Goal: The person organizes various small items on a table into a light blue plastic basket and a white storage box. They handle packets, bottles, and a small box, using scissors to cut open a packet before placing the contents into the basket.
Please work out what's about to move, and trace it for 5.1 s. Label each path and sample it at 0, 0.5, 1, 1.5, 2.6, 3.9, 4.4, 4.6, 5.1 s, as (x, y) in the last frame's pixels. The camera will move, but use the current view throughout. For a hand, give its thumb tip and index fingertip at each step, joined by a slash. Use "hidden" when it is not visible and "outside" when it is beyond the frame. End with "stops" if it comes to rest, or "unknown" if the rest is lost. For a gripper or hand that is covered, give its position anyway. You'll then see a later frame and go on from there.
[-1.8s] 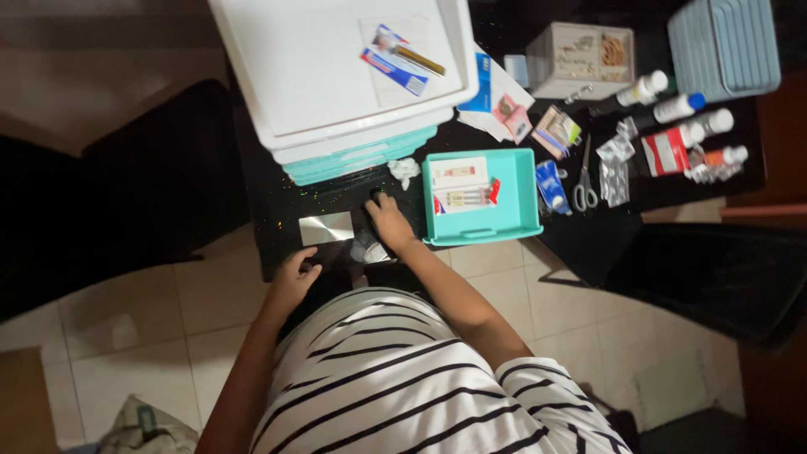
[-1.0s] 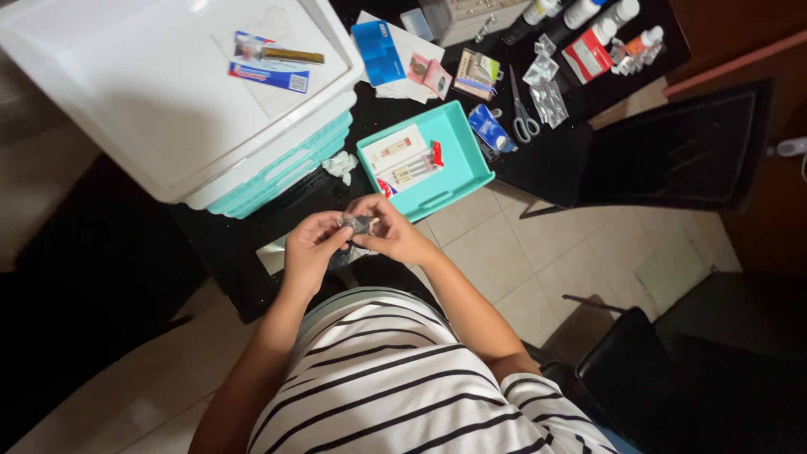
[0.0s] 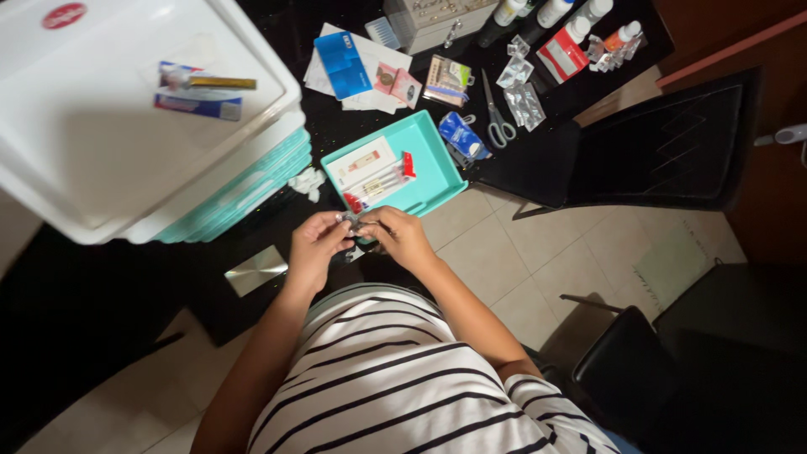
small round black cap: (357, 224) (364, 203) (381, 204) (380, 227) stops
white bead bracelet: hidden hidden hidden hidden (279, 252) (331, 212) stops
blue tissue packet: (463, 136) (463, 136) (463, 136) (463, 136) (463, 136) (482, 128) (472, 131) (481, 130) (530, 113)
left hand: (345, 225)/(346, 219) (356, 223)/(362, 212) (350, 217)/(345, 202) (338, 228)/(333, 214) (275, 260)/(269, 260) (394, 211)/(392, 201) (438, 188)/(431, 176) (430, 200)/(421, 188) (442, 190)/(441, 178)
right hand: (364, 228)/(364, 219) (366, 207)/(364, 201) (377, 214)/(376, 205) (392, 192)/(384, 185) (317, 231)/(315, 218) (491, 152)/(495, 142) (469, 161)/(477, 135) (477, 157)/(487, 140) (513, 146)/(533, 129)

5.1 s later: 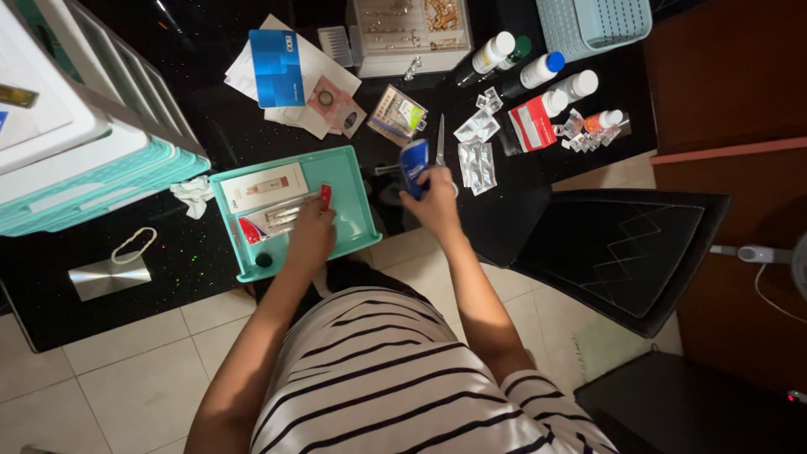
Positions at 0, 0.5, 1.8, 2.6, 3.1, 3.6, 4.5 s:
blue tissue packet: (414, 166) (379, 190) (369, 257) (357, 243) (344, 210) stops
round black plug adapter: (412, 189) (354, 204) (318, 189) (316, 183) (332, 187) stops
left hand: (330, 228)/(331, 215) (345, 203)/(348, 185) (321, 193)/(309, 179) (311, 194)/(299, 165) (344, 208)/(345, 203) (345, 225)/(335, 201) (349, 231)/(334, 193)
right hand: (404, 194)/(424, 182) (370, 225)/(390, 204) (384, 254)/(362, 226) (372, 246)/(356, 224) (366, 225)/(368, 195) (385, 217)/(388, 199) (373, 236)/(375, 226)

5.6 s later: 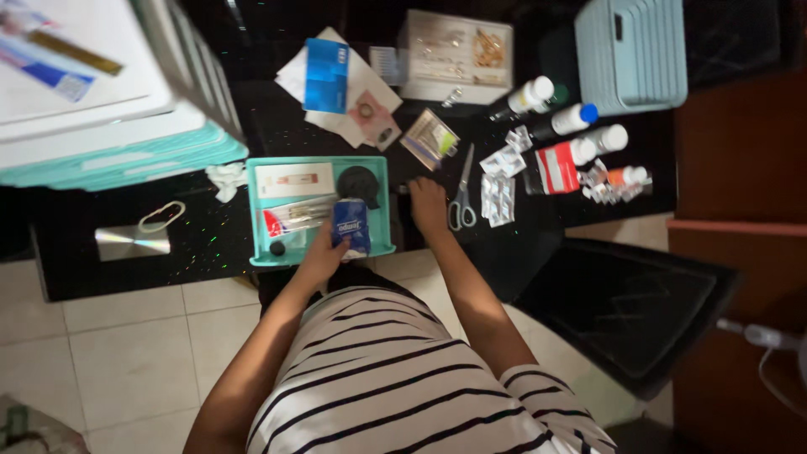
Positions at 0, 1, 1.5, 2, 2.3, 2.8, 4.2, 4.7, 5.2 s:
blue tissue packet: (351, 227) (220, 250) (215, 226) stops
black and silver razor: (402, 189) (266, 219) (245, 252) (290, 272) (350, 253) (425, 220) (460, 222) (403, 208) (394, 193)
pink patterned flat pack: (427, 139) (427, 139) (427, 139) (427, 139) (427, 139) (427, 139) (470, 133) (479, 133) (479, 134)
left hand: (349, 240)/(343, 217) (220, 263)/(211, 257) (221, 275)/(216, 249) (292, 264)/(305, 266) (346, 251)/(359, 258) (417, 217)/(427, 222) (454, 227)/(464, 228) (413, 213)/(413, 222) (415, 197)/(400, 200)
right hand: (417, 196)/(411, 184) (279, 232)/(272, 221) (257, 260)/(254, 246) (294, 291)/(301, 268) (391, 274)/(394, 265) (461, 232)/(465, 222) (471, 152)/(489, 121) (477, 156)/(495, 118) (475, 161)/(494, 118)

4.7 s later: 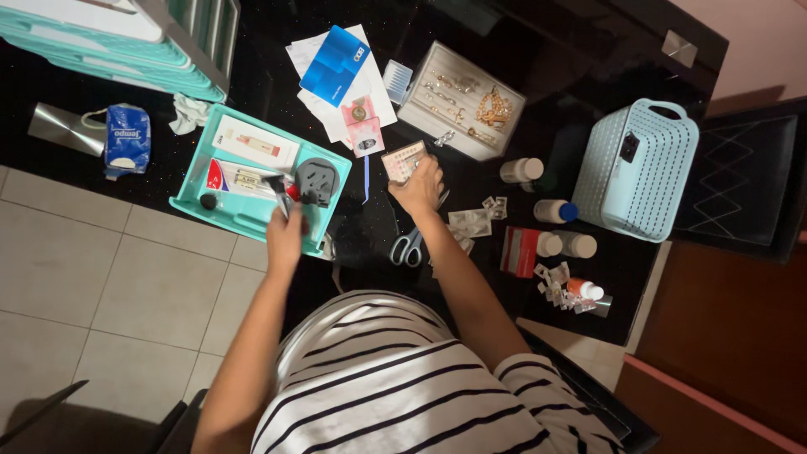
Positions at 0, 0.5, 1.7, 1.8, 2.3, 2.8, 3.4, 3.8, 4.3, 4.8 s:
black and silver razor: (281, 199) (280, 181) (226, 182) (228, 179) (223, 180) (92, 160) (84, 197) (118, 183) (152, 194) (189, 174)
pink patterned flat pack: (405, 163) (404, 164) (259, 190) (254, 193) (250, 185) (214, 188) (155, 199) (152, 194) (129, 199) (129, 199)
small clear case with green label: hidden hidden (309, 190) (304, 197) (311, 197) (294, 192) (281, 190) (273, 189) (279, 193) (283, 213)
clear pen pack with red ends: (248, 182) (248, 182) (248, 182) (248, 182) (234, 180) (158, 162) (156, 180) (176, 168) (201, 183) (229, 181)
left hand: (298, 210)/(299, 219) (311, 195)/(293, 193) (204, 193)/(220, 181) (212, 188)/(224, 179) (191, 186)/(203, 181) (93, 191)/(90, 178) (99, 218)/(76, 220) (136, 202)/(131, 194) (152, 212)/(137, 214) (173, 187)/(181, 177)
right hand: (393, 183)/(421, 154) (390, 187)/(419, 154) (265, 219)/(282, 175) (261, 223)/(279, 179) (259, 216)/(291, 176) (244, 218)/(264, 172) (210, 201)/(203, 169) (234, 197)/(246, 178) (236, 202)/(247, 179) (244, 227)/(251, 204)

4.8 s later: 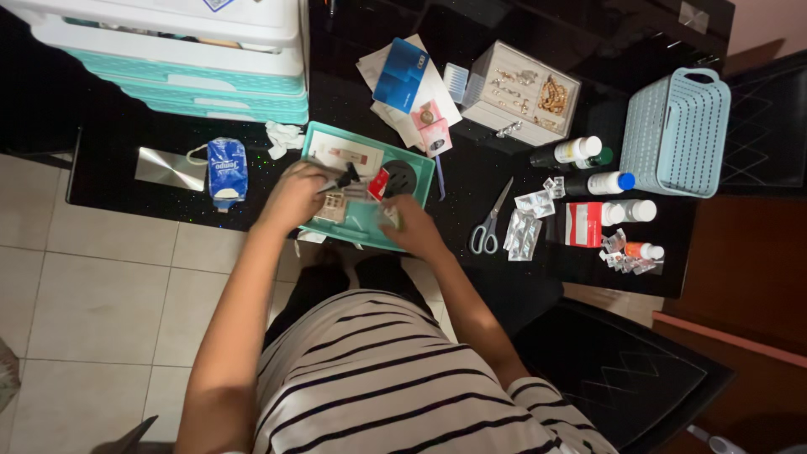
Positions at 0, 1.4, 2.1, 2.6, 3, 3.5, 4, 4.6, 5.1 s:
black and silver razor: (333, 183) (345, 189) (337, 185) (321, 193) (333, 197) (367, 206) (395, 211) (327, 254) (297, 264)
small clear case with green label: (390, 216) (377, 220) (370, 218) (370, 221) (370, 223) (394, 218) (385, 205) stops
clear pen pack with red ends: (349, 188) (346, 188) (338, 168) stops
thin purple stick: (440, 178) (440, 178) (440, 178) (440, 178) (440, 178) (440, 178) (464, 160) (416, 168) (286, 202)
left hand: (319, 196)/(327, 186) (329, 193)/(332, 190) (339, 207)/(332, 200) (332, 217)/(319, 217) (341, 223)/(333, 217) (383, 231)/(370, 233) (418, 220)/(414, 219) (346, 247)/(344, 250) (316, 258)/(315, 252)
right hand: (383, 228)/(388, 206) (374, 235)/(376, 207) (362, 232)/(372, 215) (380, 238)/(379, 219) (374, 234)/(373, 218) (400, 219)/(400, 210) (462, 170)/(472, 157) (428, 180)/(425, 168) (305, 205)/(295, 201)

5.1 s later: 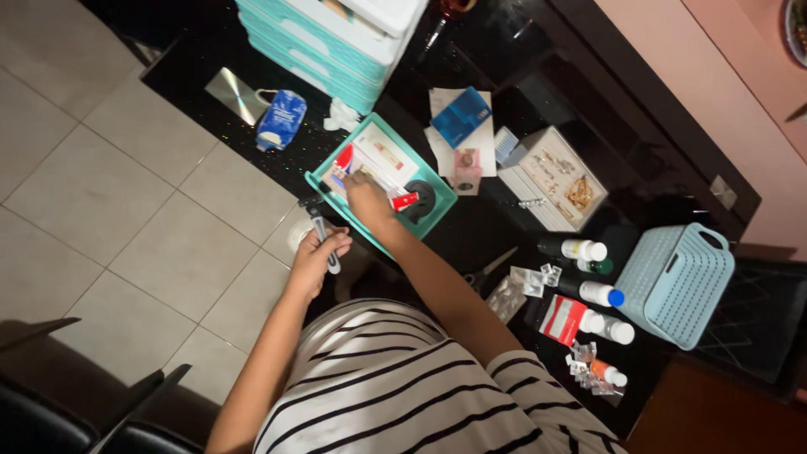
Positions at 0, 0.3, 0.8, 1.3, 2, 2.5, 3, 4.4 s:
black and silver razor: (322, 233) (310, 223) (366, 208) (314, 202) (62, 159) outside outside outside
thin purple stick: (339, 182) (345, 171) (346, 156) (346, 156) (346, 156) hidden hidden hidden
left hand: (340, 237)/(341, 233) (327, 229)/(328, 224) (370, 228)/(383, 213) (326, 221)/(332, 203) (98, 191)/(107, 183) outside outside outside
right hand: (354, 192)/(348, 184) (353, 185)/(350, 173) (372, 210)/(376, 200) (314, 212)/(316, 197) (59, 171)/(61, 155) outside outside outside

